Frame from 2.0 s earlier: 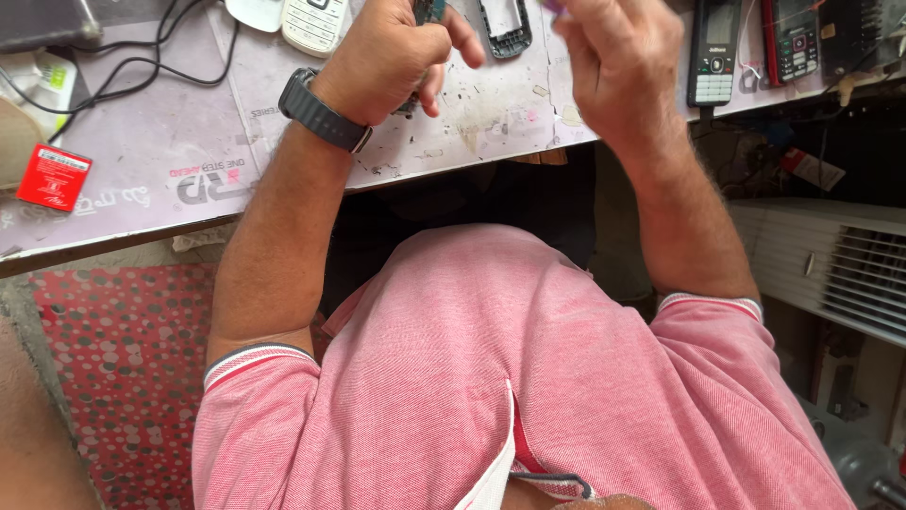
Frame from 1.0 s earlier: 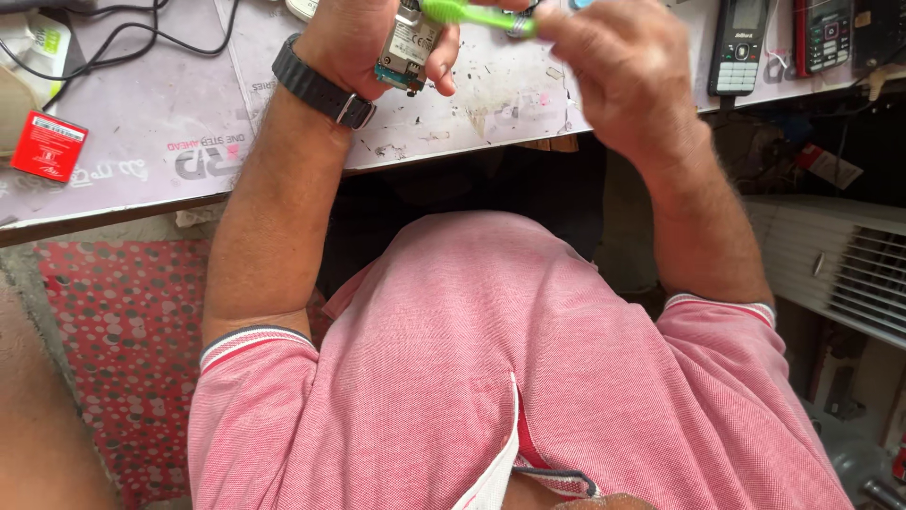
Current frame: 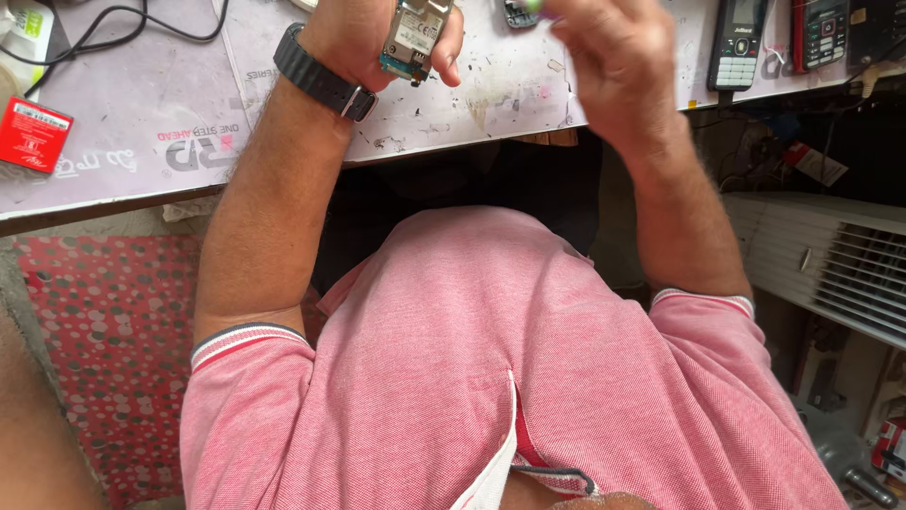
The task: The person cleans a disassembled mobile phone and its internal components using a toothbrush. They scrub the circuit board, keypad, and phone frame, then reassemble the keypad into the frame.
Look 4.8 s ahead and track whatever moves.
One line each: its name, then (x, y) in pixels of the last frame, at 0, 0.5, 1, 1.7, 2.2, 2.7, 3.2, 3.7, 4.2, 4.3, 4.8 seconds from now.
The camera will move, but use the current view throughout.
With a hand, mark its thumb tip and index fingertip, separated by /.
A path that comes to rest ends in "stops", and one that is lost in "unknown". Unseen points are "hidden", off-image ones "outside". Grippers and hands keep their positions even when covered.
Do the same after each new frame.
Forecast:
green and purple toothbrush: (535, 6) (504, 39) (476, 67) (498, 56) (504, 63) (507, 41) (519, 41) (526, 35) (527, 24) (506, 43) (542, 1)
phone circuit board with screen: (420, 20) hidden hidden (394, 35) (398, 16) outside outside outside outside outside outside
right hand: (563, 22)/(545, 9) (553, 24)/(547, 27) (490, 83)/(482, 51) (512, 74)/(507, 40) (539, 74)/(515, 48) (536, 65)/(522, 33) (538, 53)/(525, 30) (545, 46)/(531, 24) (538, 44)/(534, 14) (524, 58)/(509, 34) (576, 20)/outside

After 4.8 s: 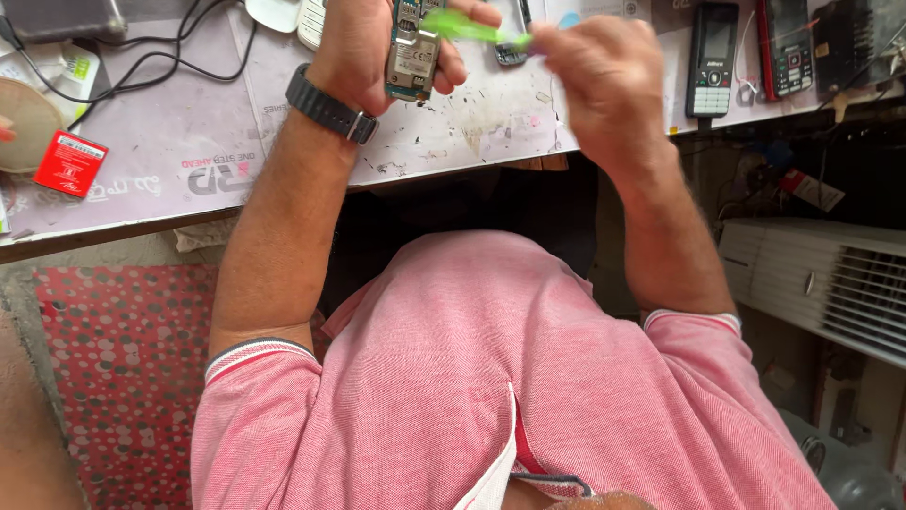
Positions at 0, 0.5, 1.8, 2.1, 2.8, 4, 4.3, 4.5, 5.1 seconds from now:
green and purple toothbrush: (524, 41) (525, 26) hidden hidden (540, 28) (534, 30) (526, 32) (540, 29) (531, 32)
left hand: outside outside/(472, 6) outside/(463, 29) outside/(460, 36) (443, 41)/(451, 55) (446, 48)/(451, 62) (444, 43)/(456, 58) stops
right hand: (555, 56)/(537, 37) (557, 38)/(553, 29) (567, 9)/(552, 9) unknown

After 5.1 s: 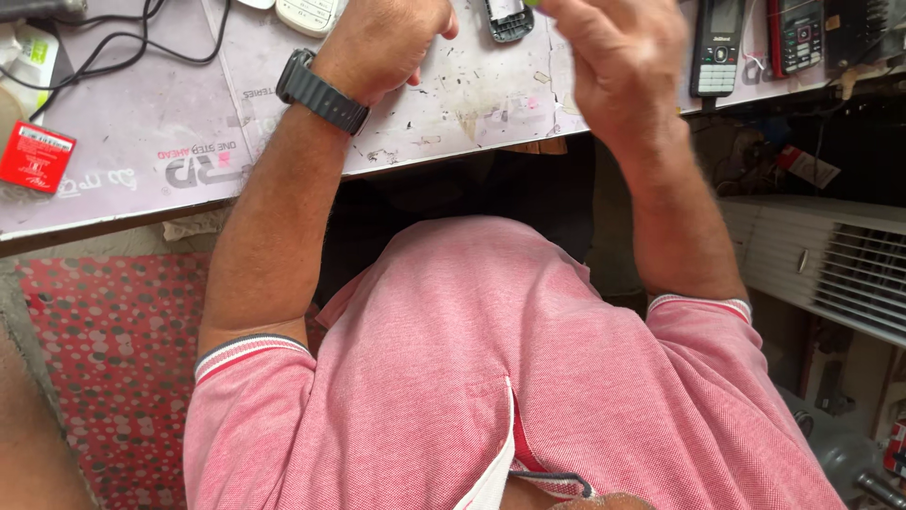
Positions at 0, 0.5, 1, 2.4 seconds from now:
left hand: (440, 13)/(454, 31) (441, 4)/(453, 29) (442, 12)/(458, 28) (445, 13)/outside
right hand: (576, 11)/outside (585, 11)/outside (570, 29)/(538, 5) (549, 16)/outside

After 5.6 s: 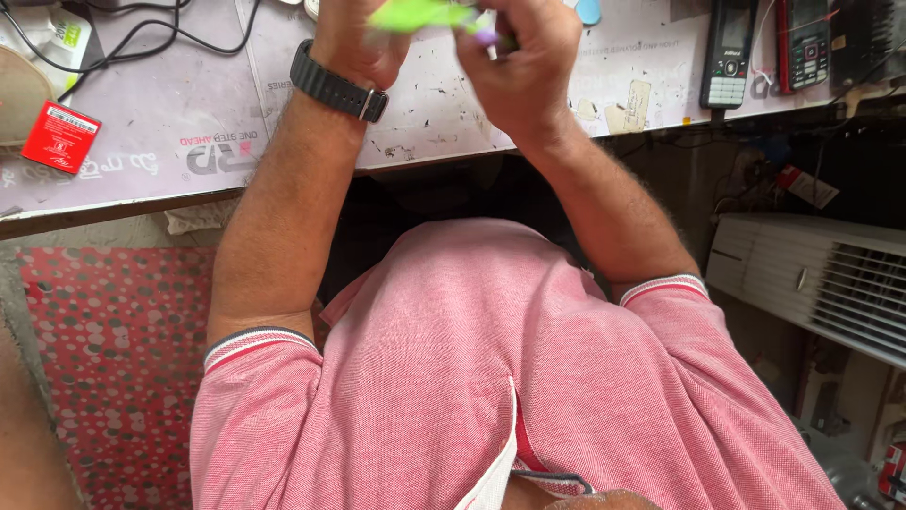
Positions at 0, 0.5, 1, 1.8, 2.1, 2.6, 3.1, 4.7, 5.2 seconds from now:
green and purple toothbrush: (474, 27) (494, 8) (555, 16) hidden hidden outside outside (586, 34) (597, 0)
phone circuit board with screen: hidden hidden (433, 10) outside outside outside outside (485, 31) (468, 37)
right hand: (455, 7)/(470, 8) (465, 29)/(459, 24) (552, 31)/outside outside outside outside outside (595, 48)/(597, 37) (669, 44)/(672, 68)

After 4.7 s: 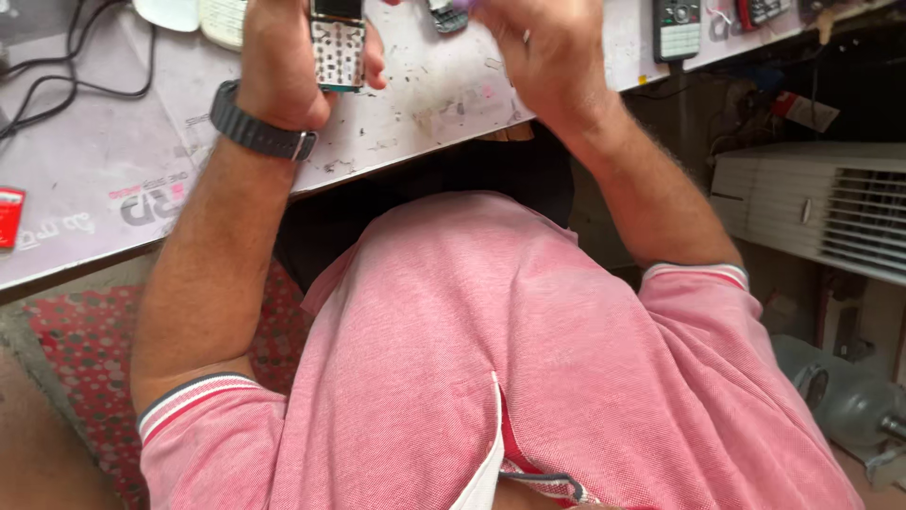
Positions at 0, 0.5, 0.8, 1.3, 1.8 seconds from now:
green and purple toothbrush: (460, 6) outside outside outside outside
phone circuit board with screen: (337, 24) (323, 33) (344, 32) (368, 15) (365, 10)
black plastic phone frame: (446, 13) (446, 13) (446, 13) (446, 13) outside
left hand: outside outside/(346, 6) outside/(343, 14) (369, 0)/outside outside
right hand: (476, 19)/(472, 8) outside/(584, 22) unknown

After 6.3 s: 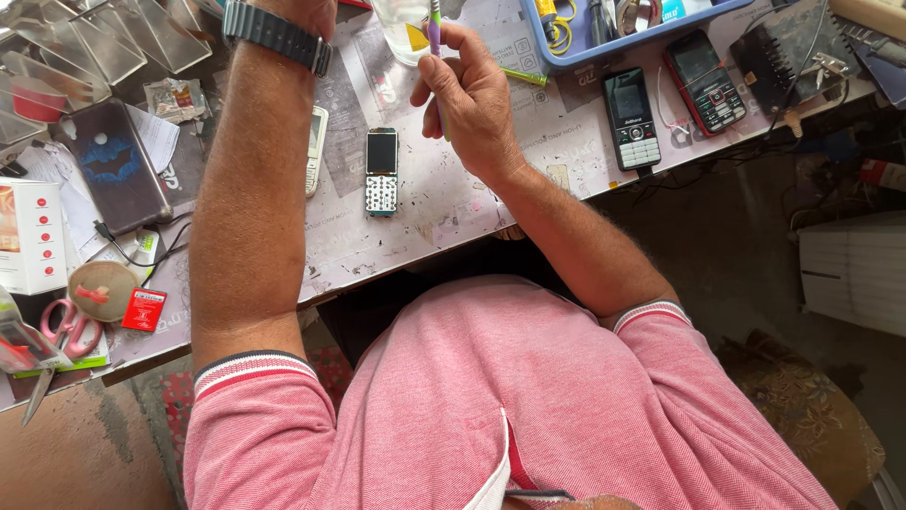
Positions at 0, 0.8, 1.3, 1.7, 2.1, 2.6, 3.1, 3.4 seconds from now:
green and purple toothbrush: (435, 25) hidden hidden hidden (425, 152) (424, 146) (417, 145) (416, 151)
black plastic phone frame: hidden hidden (325, 124) (335, 153) (344, 188) (357, 189) stops
right hand: (427, 62)/(419, 33) (436, 3)/outside unknown

